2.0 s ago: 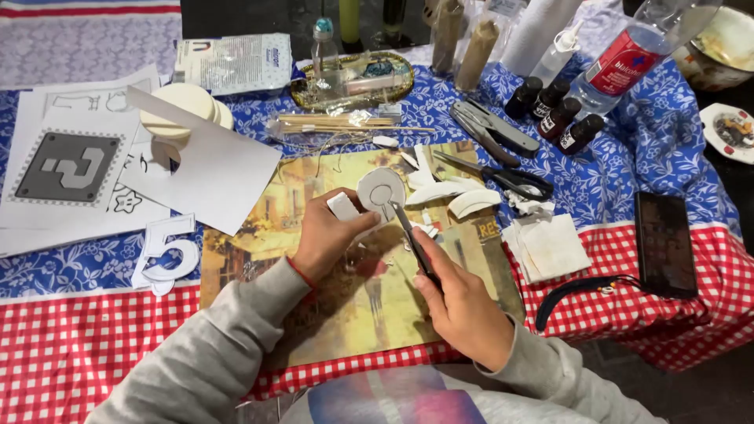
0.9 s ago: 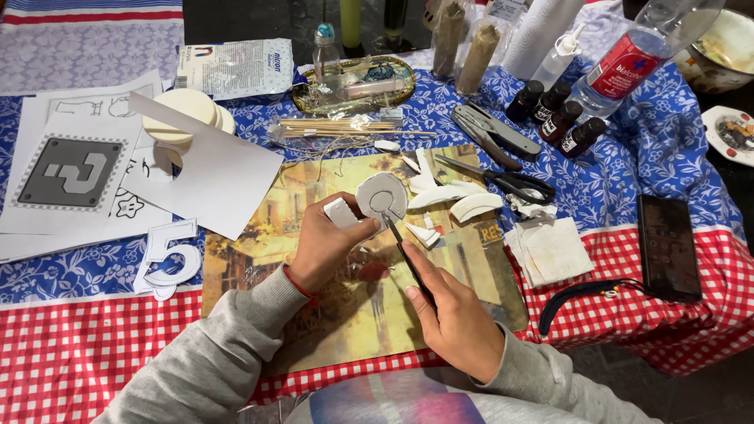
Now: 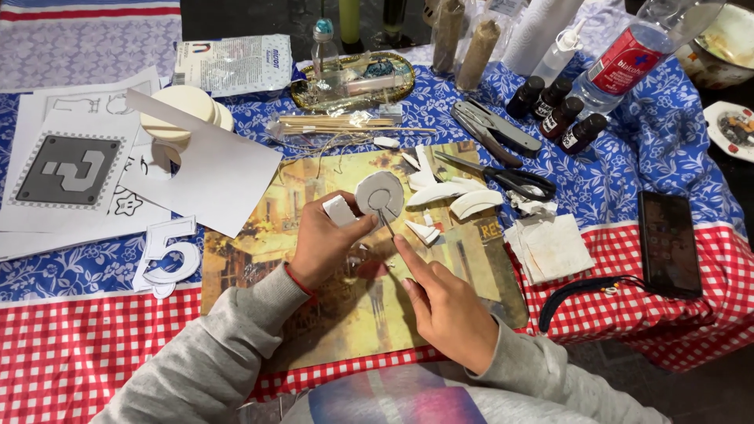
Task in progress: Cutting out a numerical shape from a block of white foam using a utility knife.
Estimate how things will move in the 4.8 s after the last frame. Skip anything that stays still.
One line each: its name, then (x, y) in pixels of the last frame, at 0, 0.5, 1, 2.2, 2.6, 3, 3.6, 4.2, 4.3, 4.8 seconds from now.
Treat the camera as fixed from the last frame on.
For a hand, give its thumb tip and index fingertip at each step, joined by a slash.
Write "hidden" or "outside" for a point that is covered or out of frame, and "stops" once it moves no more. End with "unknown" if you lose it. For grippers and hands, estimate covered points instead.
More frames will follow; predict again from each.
white foam number 5: (368, 201) (368, 205) (365, 205) (386, 223) (387, 232) (387, 233) (386, 232) (393, 242) stops
red and black utility knife: (406, 261) (406, 262) (404, 258) (443, 239) (446, 230) stops
left hand: (373, 217)/(367, 212) (373, 221)/(365, 217) (372, 220)/(364, 215) (395, 239)/(391, 232) (390, 234)/(385, 237) (387, 234)/(387, 236) (386, 235)/(384, 234) (395, 249)/(393, 236) stops
right hand: (409, 288)/(402, 235) (412, 288)/(402, 236) (410, 286)/(400, 234) (415, 251)/(418, 237) (413, 246)/(412, 236) (417, 251)/(417, 222) (415, 240)/(421, 224) (416, 242)/(416, 234) (414, 241)/(420, 231) (410, 244)/(413, 235)

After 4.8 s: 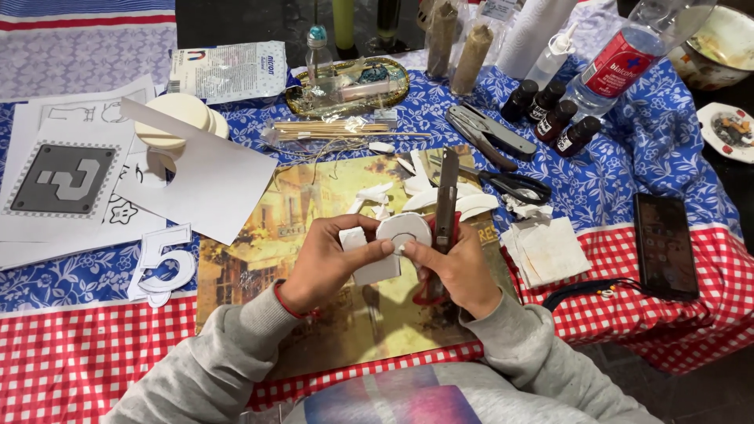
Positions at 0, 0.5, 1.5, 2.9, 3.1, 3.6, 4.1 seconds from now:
white foam number 5: (388, 244) (385, 240) (371, 215) stops
red and black utility knife: (443, 230) (442, 230) (413, 250) (406, 250) (405, 251) hidden hidden
left hand: (388, 246)/(387, 238) (392, 250)/(388, 234) (377, 230)/(367, 201) (375, 228)/(365, 211) stops
right hand: (407, 246)/(409, 237) (414, 243)/(409, 236) (415, 267)/(410, 240) (409, 256)/(390, 216) stops

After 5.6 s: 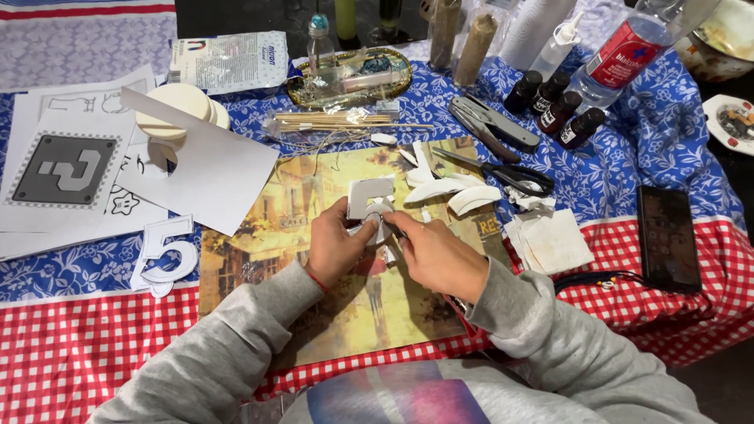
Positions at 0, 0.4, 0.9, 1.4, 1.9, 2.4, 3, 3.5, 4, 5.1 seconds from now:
red and black utility knife: (415, 254) (419, 261) (416, 250) (415, 257) (415, 259) (429, 281) (436, 235) (424, 235) stops
left hand: (375, 222)/(366, 207) (375, 221)/(366, 207) (369, 219)/(361, 196) (370, 219)/(364, 204) (372, 223)/(365, 206) (370, 220)/(361, 204) (372, 215)/(368, 189) (378, 217)/(382, 193) (376, 212)/(387, 202) (378, 222)/(378, 205)
right hand: (403, 244)/(386, 216) (401, 243)/(383, 217) (406, 240)/(392, 205) (402, 245)/(387, 208) (399, 243)/(386, 210) (397, 241)/(381, 217) (403, 214)/(407, 195) (395, 225)/(394, 220) (398, 230)/(394, 219) (392, 220)/(401, 220)

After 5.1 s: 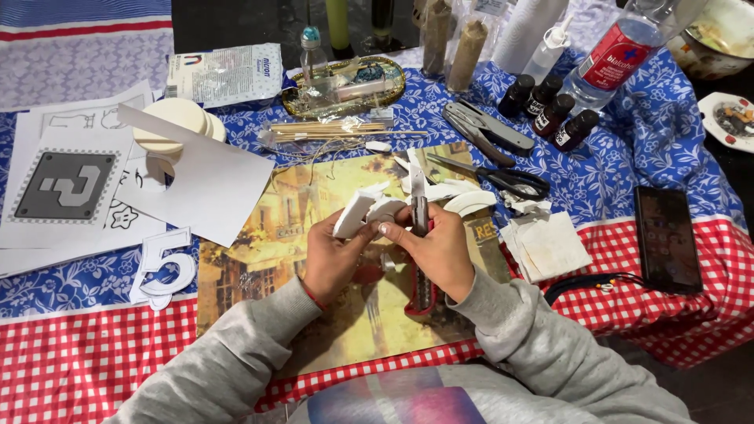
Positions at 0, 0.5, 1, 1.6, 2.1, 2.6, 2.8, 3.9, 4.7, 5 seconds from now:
white foam number 5: (370, 212) (373, 214) (373, 218) (373, 220) (364, 213) (368, 223) (374, 231) (392, 247) stops
red and black utility knife: (421, 238) (426, 235) (419, 232) (422, 232) (458, 233) (457, 261) (449, 253) (408, 238) (401, 237) (406, 241)
left hand: (374, 228)/(373, 211) (379, 231)/(376, 224) (381, 229)/(380, 228) (380, 232)/(381, 231) (362, 216)/(367, 214) (356, 219)/(363, 206) (365, 228)/(371, 211) (379, 241)/(395, 229) stops
right hand: (386, 226)/(396, 225) (393, 222)/(402, 214) (386, 225)/(401, 219) (388, 228)/(399, 219) (429, 219)/(437, 210) (455, 217)/(443, 234) (440, 243)/(434, 255) (406, 243)/(402, 234) (403, 245)/(405, 248) (415, 251)/(411, 249)

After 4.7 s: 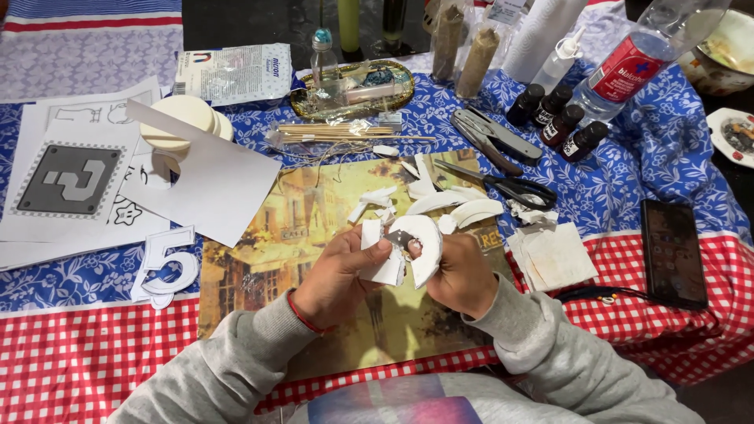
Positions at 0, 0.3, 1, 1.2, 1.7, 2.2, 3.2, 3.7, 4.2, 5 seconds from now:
white foam number 5: (398, 250) (397, 250) (392, 248) (393, 246) (382, 246) (397, 256) (408, 266) (402, 258) (402, 248) (400, 251)
red and black utility knife: (408, 240) (412, 245) (414, 242) (415, 243) (458, 228) (462, 243) (439, 253) hidden hidden hidden
left hand: (384, 241)/(400, 231) (384, 242)/(398, 232) (379, 240)/(387, 225) (382, 243)/(386, 226) (375, 246)/(373, 227) (385, 240)/(387, 230) (383, 229)/(403, 243) (375, 219)/(400, 224) (374, 208)/(391, 214) (371, 210)/(390, 217)
right hand: (409, 249)/(410, 251) (421, 255)/(417, 253) (424, 251)/(419, 249) (422, 260)/(419, 255) (454, 231)/(459, 236) (424, 248)/(420, 230) (422, 245)/(425, 247) (414, 240)/(408, 239) (412, 235)/(420, 230) (411, 229)/(401, 214)

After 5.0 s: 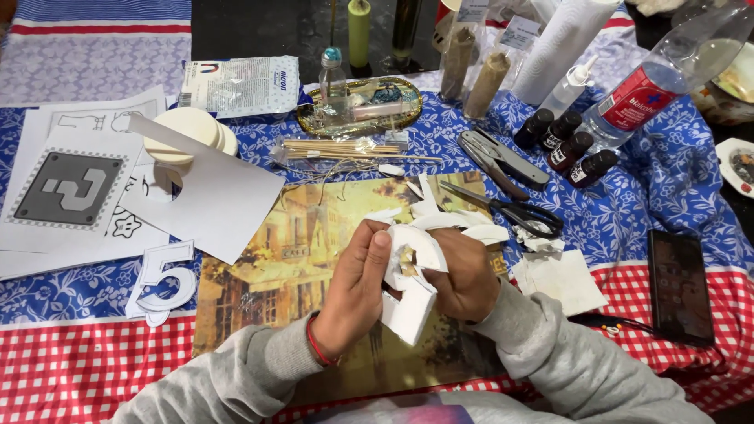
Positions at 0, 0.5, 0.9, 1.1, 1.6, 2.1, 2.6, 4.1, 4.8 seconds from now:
red and black utility knife: hidden hidden (426, 263) (429, 263) (463, 243) (429, 260) (420, 260) hidden (466, 265)
left hand: (382, 237)/(401, 244) (383, 239)/(392, 240) (387, 250)/(407, 260) (390, 254)/(410, 268) (387, 251)/(409, 257) (386, 248)/(406, 257) (386, 244)/(407, 251) (383, 238)/(379, 230) (387, 241)/(388, 243)
right hand: (423, 259)/(412, 242) (425, 259)/(423, 245) (424, 266)/(434, 237) (417, 277)/(430, 254) (411, 271)/(420, 241) (403, 284)/(415, 255) (401, 291)/(413, 254) (428, 254)/(422, 247) (436, 253)/(427, 235)

